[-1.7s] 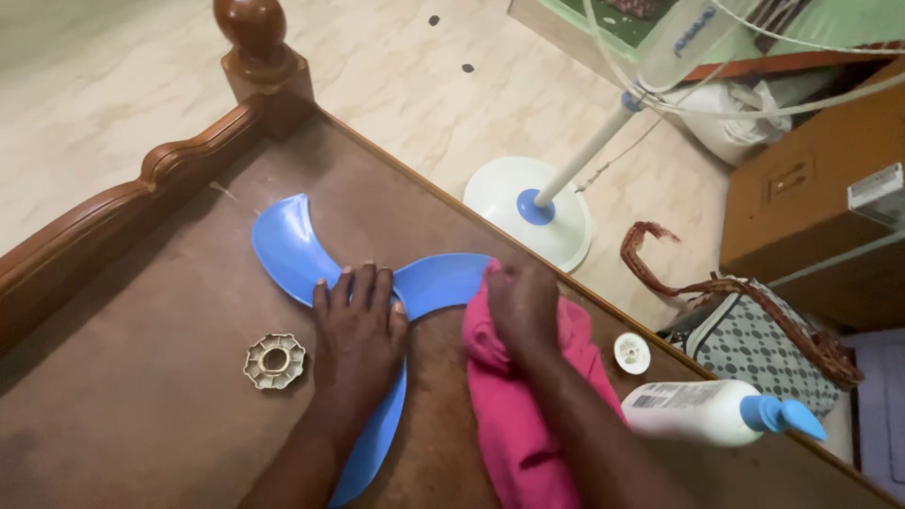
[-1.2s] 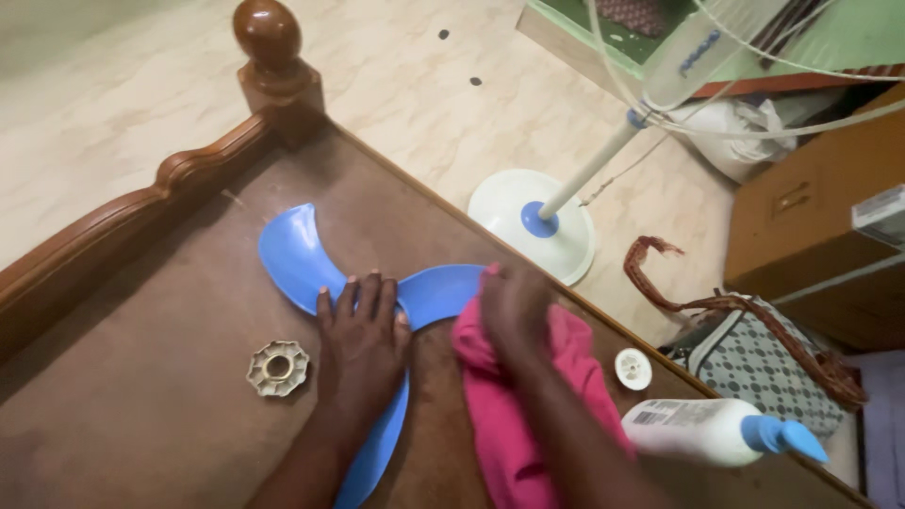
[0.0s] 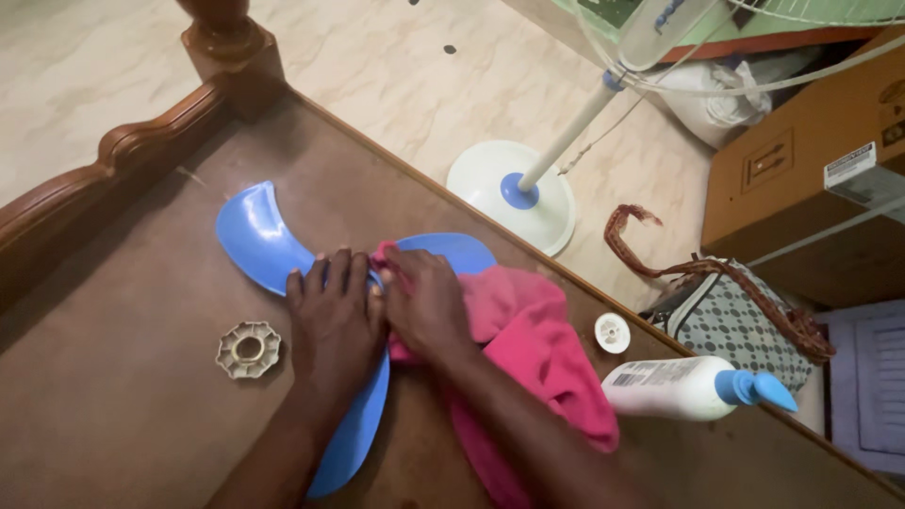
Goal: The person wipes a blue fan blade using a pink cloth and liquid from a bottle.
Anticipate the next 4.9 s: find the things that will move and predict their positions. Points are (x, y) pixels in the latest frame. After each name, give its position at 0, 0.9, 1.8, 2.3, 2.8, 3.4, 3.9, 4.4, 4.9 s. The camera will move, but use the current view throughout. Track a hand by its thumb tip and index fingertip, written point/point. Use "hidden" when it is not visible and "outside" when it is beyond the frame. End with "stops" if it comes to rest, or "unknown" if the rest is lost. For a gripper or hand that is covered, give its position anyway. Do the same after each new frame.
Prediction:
blue three-bladed fan propeller: (351, 290) (348, 290) (354, 294) (356, 308) (352, 309) (369, 303) (335, 271) (382, 327) (393, 323)
pink cloth: (523, 353) (515, 384) (492, 373) (462, 443) (507, 493) (488, 415) (426, 368) (432, 406) (433, 422)
ribbed off-white fan lock nut: (249, 349) (249, 349) (249, 349) (249, 349) (282, 274) (392, 238) stops
left hand: (377, 290)/(362, 252) (382, 293)/(367, 254) (376, 301)/(372, 261) (390, 301)/(338, 255) (381, 343)/(374, 258) (395, 292)/(385, 270) (407, 313)/(400, 294) (402, 321)/(402, 302) (415, 317)/(409, 296)
right hand: (380, 273)/(383, 256) (439, 252)/(442, 244) (443, 241)/(441, 238) (462, 343)/(444, 338) (537, 373)/(512, 362) (411, 281)/(406, 267) (338, 244)/(339, 225) (448, 275)/(455, 259) (451, 288)/(461, 278)

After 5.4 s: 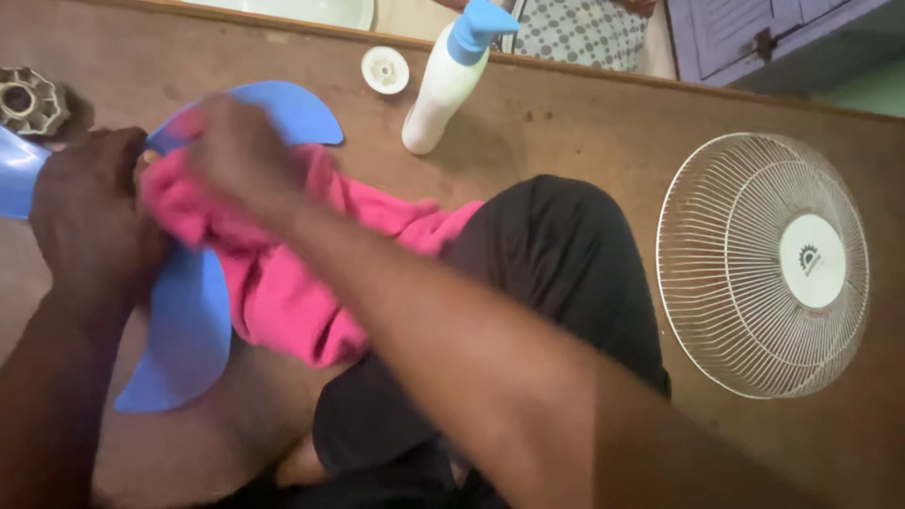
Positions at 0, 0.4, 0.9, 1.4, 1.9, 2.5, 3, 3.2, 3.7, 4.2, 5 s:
blue three-bladed fan propeller: (130, 191) (128, 182) (109, 190) (105, 186) (102, 178) (112, 182) (112, 187) (111, 183) (103, 187) stops
pink cloth: (290, 262) (301, 255) (295, 259) (289, 246) (311, 237) (306, 256) (313, 252) (304, 248) (302, 247) (311, 246) (314, 246)
left hand: (163, 157)/(148, 143) (147, 156)/(133, 136) (136, 154)/(125, 146) (130, 156)/(113, 132) (127, 155)/(117, 133) (122, 150)/(115, 129) (119, 153)/(110, 137) (119, 149)/(109, 133) (117, 158)/(105, 135) (111, 154)/(101, 136) (109, 157)/(93, 127)
right hand: (206, 135)/(206, 126) (225, 113)/(222, 101) (197, 122)/(190, 117) (182, 101)/(181, 101) (181, 120)/(180, 98) (225, 105)/(218, 97) (234, 96)/(236, 100) (219, 94)/(219, 86) (186, 106)/(189, 98) (175, 113)/(178, 106) (205, 104)/(214, 94)

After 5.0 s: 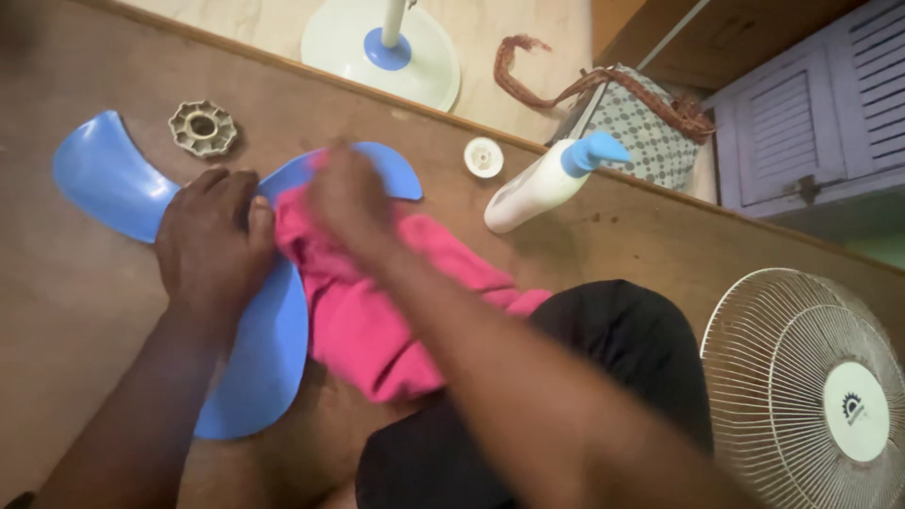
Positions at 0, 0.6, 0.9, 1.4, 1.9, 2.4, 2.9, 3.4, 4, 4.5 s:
blue three-bladed fan propeller: (240, 226) (233, 228) (243, 250) (215, 241) (205, 219) (227, 202) (222, 207) (245, 230) (242, 245) (240, 241)
pink cloth: (379, 304) (374, 312) (382, 324) (362, 365) (387, 327) (337, 358) (344, 370) (300, 374) (306, 370) (312, 348)
left hand: (258, 203)/(251, 177) (248, 211)/(244, 183) (233, 237)/(179, 189) (230, 226)/(154, 194) (218, 211)/(161, 162) (244, 194)/(192, 158) (233, 201)/(214, 156) (252, 221)/(244, 199) (247, 231)/(246, 211) (246, 233)/(246, 215)
right hand: (326, 168)/(334, 160) (281, 196)/(287, 186) (343, 215)/(355, 207) (338, 282)/(355, 263) (372, 136)/(370, 140) (301, 226)/(300, 222) (368, 227)/(373, 232) (297, 201)/(283, 183) (341, 178)/(333, 165) (354, 184)/(345, 174)

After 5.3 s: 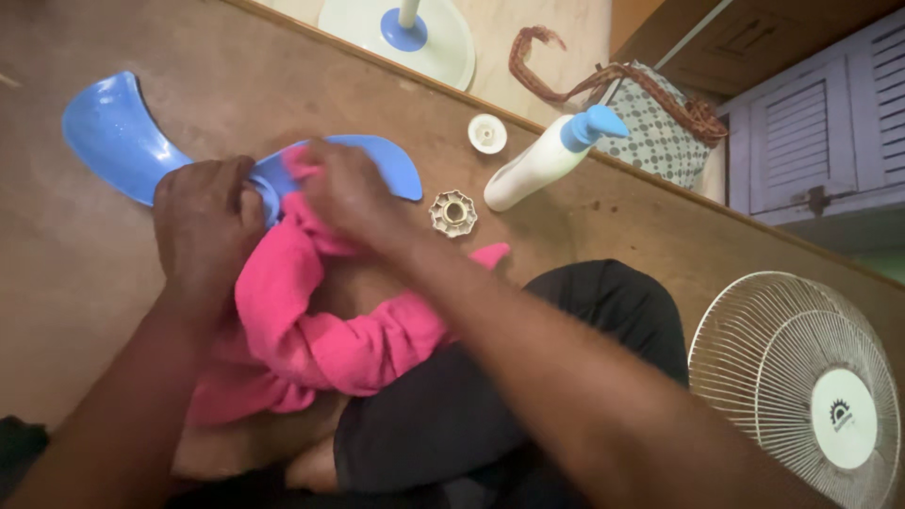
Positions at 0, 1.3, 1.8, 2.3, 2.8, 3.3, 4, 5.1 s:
blue three-bladed fan propeller: (246, 198) (238, 196) (238, 196) (232, 187) (236, 189) stops
pink cloth: (304, 318) (317, 303) (319, 319) (315, 315) (324, 302) (329, 293) (332, 300) (325, 300)
left hand: (250, 189)/(249, 169) (240, 188)/(235, 158) (237, 182)/(232, 163) (244, 178)/(237, 166) (238, 178)/(235, 158) (237, 173)/(233, 150) stops
right hand: (321, 163)/(313, 149) (357, 117)/(363, 139) (269, 159)/(252, 144) (268, 158)/(267, 152) (351, 131)/(348, 126) (371, 134)/(362, 122) (381, 164)/(377, 135) (339, 149)/(334, 133)

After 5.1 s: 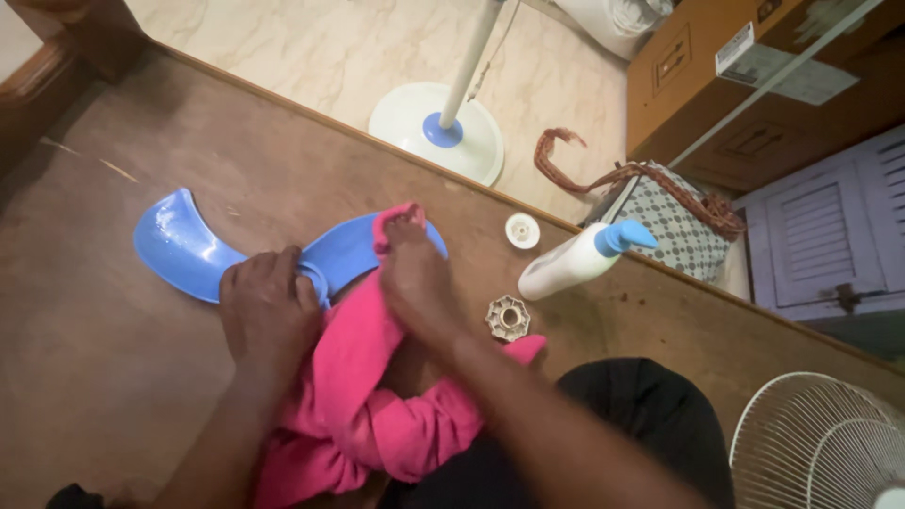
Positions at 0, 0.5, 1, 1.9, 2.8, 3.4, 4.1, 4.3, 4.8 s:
pink cloth: (361, 389) (365, 389) (373, 387) (360, 410) (358, 388) (357, 388) (357, 393) (363, 409) (373, 396)
right hand: (383, 251)/(379, 237) (398, 251)/(398, 249) (423, 242)/(418, 228) (328, 252)/(322, 242) (431, 232)/(439, 225) (437, 235)/(443, 225) (400, 226)/(405, 211) (323, 259)/(334, 236) (398, 225)/(406, 214)

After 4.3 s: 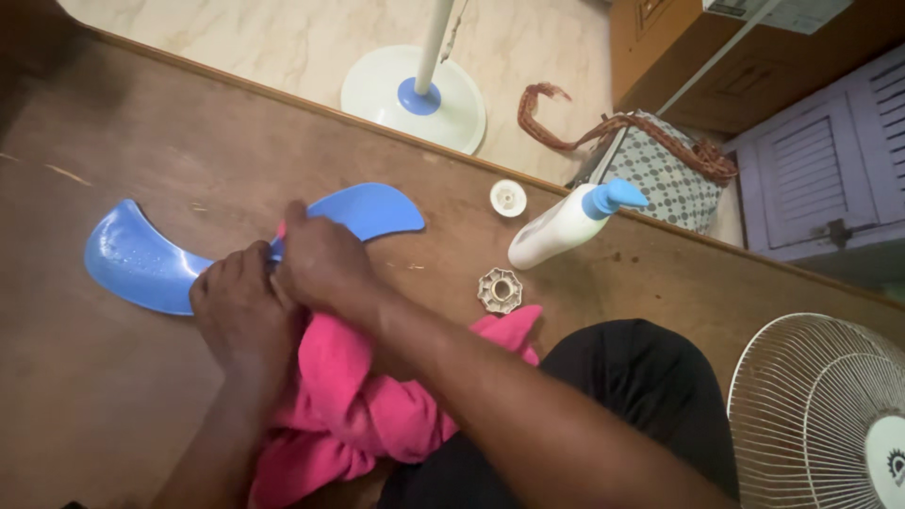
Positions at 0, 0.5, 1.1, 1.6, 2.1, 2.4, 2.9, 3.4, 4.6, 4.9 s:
blue three-bladed fan propeller: (274, 280) (283, 283) (286, 280) (266, 278) (254, 261) (250, 272) (257, 278) (256, 288) (241, 299) (246, 291)
pink cloth: (361, 399) (370, 384) (373, 386) (366, 386) (401, 397) (372, 436) (395, 401) (390, 372) (365, 255) (414, 251)
left hand: (276, 272)/(268, 248) (277, 269)/(269, 246) (282, 272)/(270, 245) (259, 268)/(254, 237) (280, 252)/(216, 233) (289, 262)/(227, 257) (285, 272)/(214, 250) (276, 311)/(267, 242) (279, 288)/(232, 263) (284, 293)/(229, 248)
right hand: (302, 250)/(312, 225) (378, 208)/(386, 195) (369, 211)/(372, 196) (400, 310)/(405, 299) (455, 336)/(453, 324) (342, 402)/(340, 385) (435, 281)/(435, 276) (348, 430)/(347, 406) (266, 245)/(264, 217) (342, 181)/(340, 164)

